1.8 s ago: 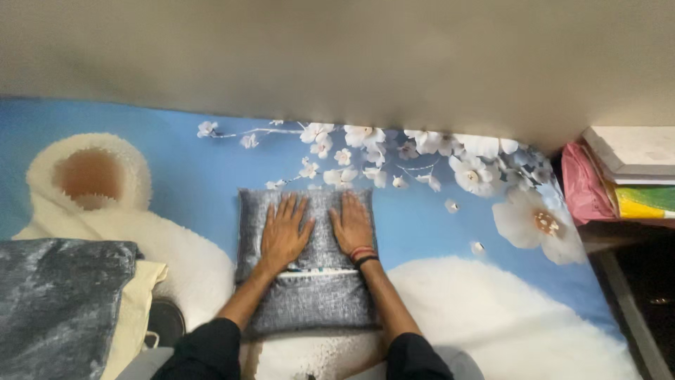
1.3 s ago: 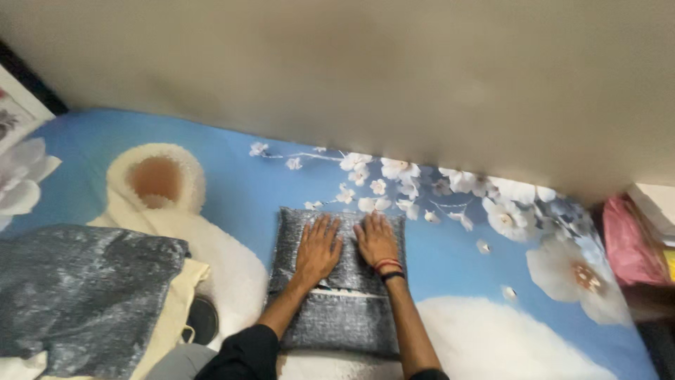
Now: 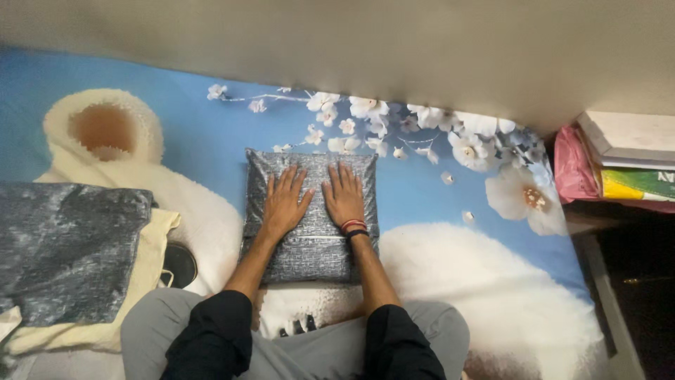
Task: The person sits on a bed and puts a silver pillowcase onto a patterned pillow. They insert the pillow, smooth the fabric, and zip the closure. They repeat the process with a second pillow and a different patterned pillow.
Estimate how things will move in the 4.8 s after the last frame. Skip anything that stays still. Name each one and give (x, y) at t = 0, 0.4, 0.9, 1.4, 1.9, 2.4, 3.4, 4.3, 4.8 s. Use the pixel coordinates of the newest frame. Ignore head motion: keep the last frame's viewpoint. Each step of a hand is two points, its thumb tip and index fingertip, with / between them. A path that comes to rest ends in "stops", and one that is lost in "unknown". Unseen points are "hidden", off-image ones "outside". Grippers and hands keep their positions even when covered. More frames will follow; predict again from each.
pillow in silver cover: (309, 216) (309, 216) (309, 216) (310, 218) (310, 219) (306, 216) (311, 224) (329, 227) (329, 232)
left hand: (312, 191)/(303, 169) (312, 186)/(302, 166) (279, 208)/(273, 189) (249, 230)/(241, 219) (240, 220)/(241, 217) (237, 215)/(238, 214) (288, 230)/(296, 217) (378, 236)/(385, 234) (390, 248)/(390, 241)
right hand: (325, 185)/(333, 166) (324, 180)/(331, 162) (329, 197)/(333, 180) (257, 250)/(254, 242) (256, 247)/(262, 243) (254, 242)/(253, 225) (361, 244)/(365, 235) (393, 239)/(392, 238) (385, 234)/(385, 235)

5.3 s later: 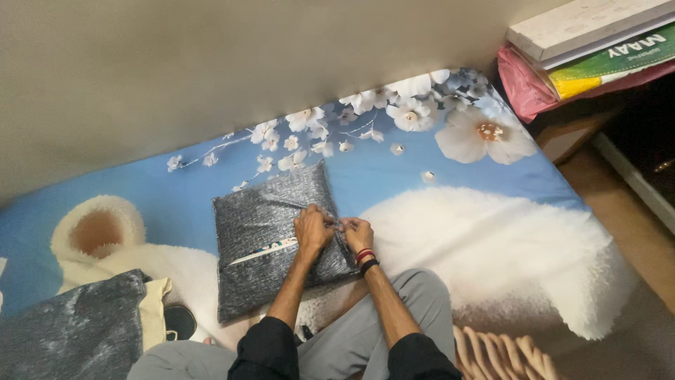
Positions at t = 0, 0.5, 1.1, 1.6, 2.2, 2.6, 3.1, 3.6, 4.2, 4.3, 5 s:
left hand: (336, 228)/(331, 222) (328, 225)/(322, 219) (331, 231)/(324, 222) (321, 226)/(315, 223) (320, 222)/(314, 217) (328, 230)/(316, 224) (322, 230)/(315, 223) (321, 235)/(313, 229) (324, 234)/(316, 233) (326, 234)/(318, 235) (324, 236)/(321, 232)
right hand: (343, 221)/(342, 222) (339, 219)/(340, 229) (339, 223)/(343, 226) (334, 222)/(336, 228) (332, 218)/(334, 226) (338, 217)/(336, 233) (337, 221)/(340, 233) (330, 231)/(333, 227) (336, 228)/(340, 229) (337, 226)/(340, 228) (335, 220)/(338, 221)

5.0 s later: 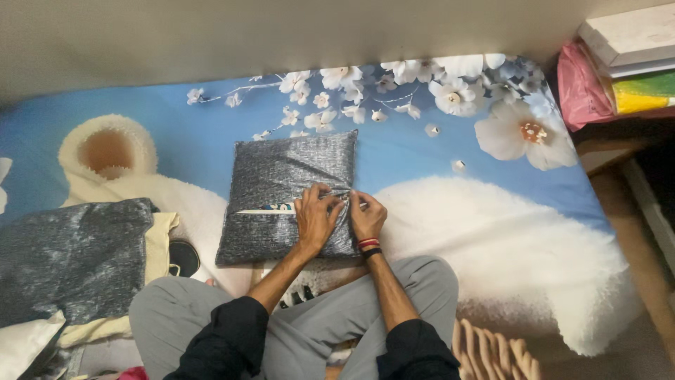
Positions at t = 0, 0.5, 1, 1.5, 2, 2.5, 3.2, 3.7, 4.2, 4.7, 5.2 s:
left hand: (341, 206)/(339, 201) (322, 188)/(331, 182) (326, 186)/(332, 188) (334, 189)/(345, 181) (333, 187)/(341, 178) (333, 183)/(339, 178) (339, 188)/(338, 179) (324, 196)/(329, 188) (330, 203)/(335, 196) (345, 205)/(341, 200) (341, 207)/(340, 205)
right hand: (354, 191)/(356, 192) (351, 195)/(354, 194) (350, 204)/(342, 194) (350, 195)/(353, 188) (359, 191)/(360, 191) (360, 192)/(361, 193) (355, 186)/(355, 183) (356, 205)/(346, 196) (354, 187)/(346, 181) (350, 192)/(353, 181) (353, 182)/(355, 178)

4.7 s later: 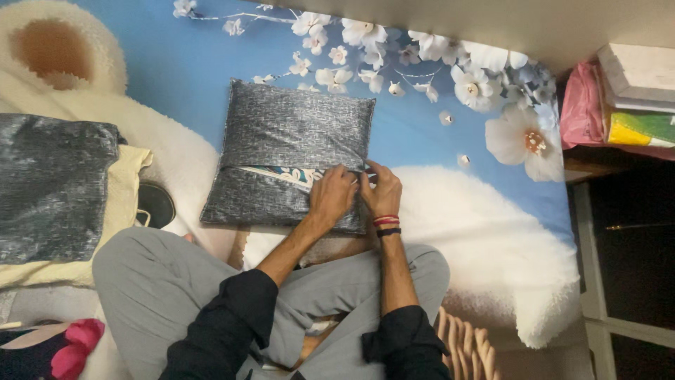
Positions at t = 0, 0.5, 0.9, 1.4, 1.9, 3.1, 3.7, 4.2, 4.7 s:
pillow in silver cover: (291, 157) (291, 153) (292, 151) (294, 170) (308, 186) (295, 174) (301, 164) (312, 161) (403, 161)
left hand: (356, 186)/(351, 180) (353, 188)/(351, 185) (350, 183)/(350, 175) (346, 179)/(343, 179) (331, 183)/(333, 178) (234, 158)/(227, 160) (249, 134)/(230, 131) (255, 132)/(245, 128) (357, 147)/(329, 130)
right hand: (364, 174)/(369, 163) (368, 163)/(370, 158) (378, 167)/(374, 164) (356, 170)/(351, 172) (351, 173)/(350, 187) (279, 174)/(281, 159) (338, 148)/(359, 130) (352, 151)/(376, 132) (468, 141)/(478, 124)

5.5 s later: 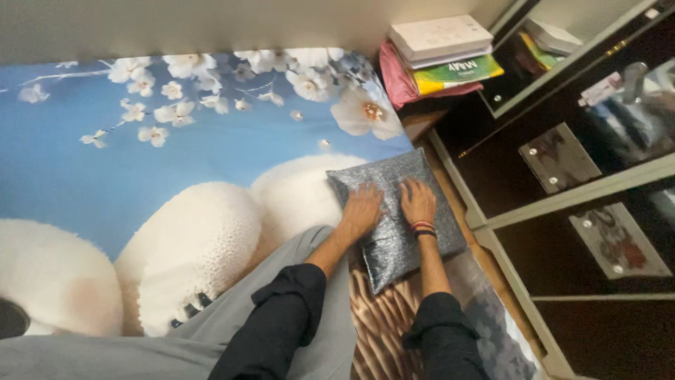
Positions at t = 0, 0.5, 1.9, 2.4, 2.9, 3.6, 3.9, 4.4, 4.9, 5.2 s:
empty silver pillowcase: outside outside outside (162, 245) (210, 216) (204, 213) (202, 210) (195, 215) (182, 211) (178, 210)
left hand: (385, 214)/(381, 190) (349, 187)/(349, 169) outside (174, 214)/(173, 209) (128, 219)/(130, 213) (125, 208)/(128, 204) (125, 200)/(121, 199) (112, 206)/(117, 198) (206, 186)/(207, 175) (199, 182)/(202, 176)
right hand: (402, 186)/(406, 178) (371, 175)/(369, 170) (55, 229)/(49, 226) (232, 192)/(237, 189) (273, 176)/(275, 164) (217, 199)/(217, 190) (220, 196)/(220, 186) (254, 170)/(268, 165) (235, 174)/(237, 162) (227, 177)/(228, 167)

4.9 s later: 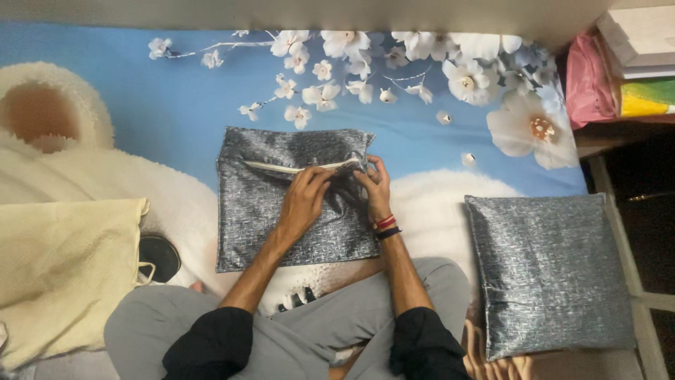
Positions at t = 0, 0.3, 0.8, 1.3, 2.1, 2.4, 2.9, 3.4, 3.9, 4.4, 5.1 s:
empty silver pillowcase: (295, 201) (293, 200) (291, 200) (288, 202) (314, 202) (315, 197) (335, 143) (331, 144) (268, 86) (288, 110) (296, 170)
left hand: (326, 185)/(331, 173) (321, 180)/(325, 173) (324, 184)/(320, 179) (322, 183)/(316, 180) (234, 164)/(213, 163) (252, 148)/(234, 142) (338, 87)/(343, 69) (324, 211)/(331, 191) (186, 25)/(199, 2) (202, 171)/(219, 161) (254, 214)/(246, 209)
right hand: (355, 173)/(361, 158) (349, 177)/(351, 164) (340, 177)/(347, 167) (342, 177)/(346, 166) (385, 165)/(393, 152) (384, 175)/(406, 148) (303, 253)/(302, 237) (375, 160)/(370, 124) (391, 34)/(382, 17) (371, 169)/(366, 162) (332, 208)/(338, 204)

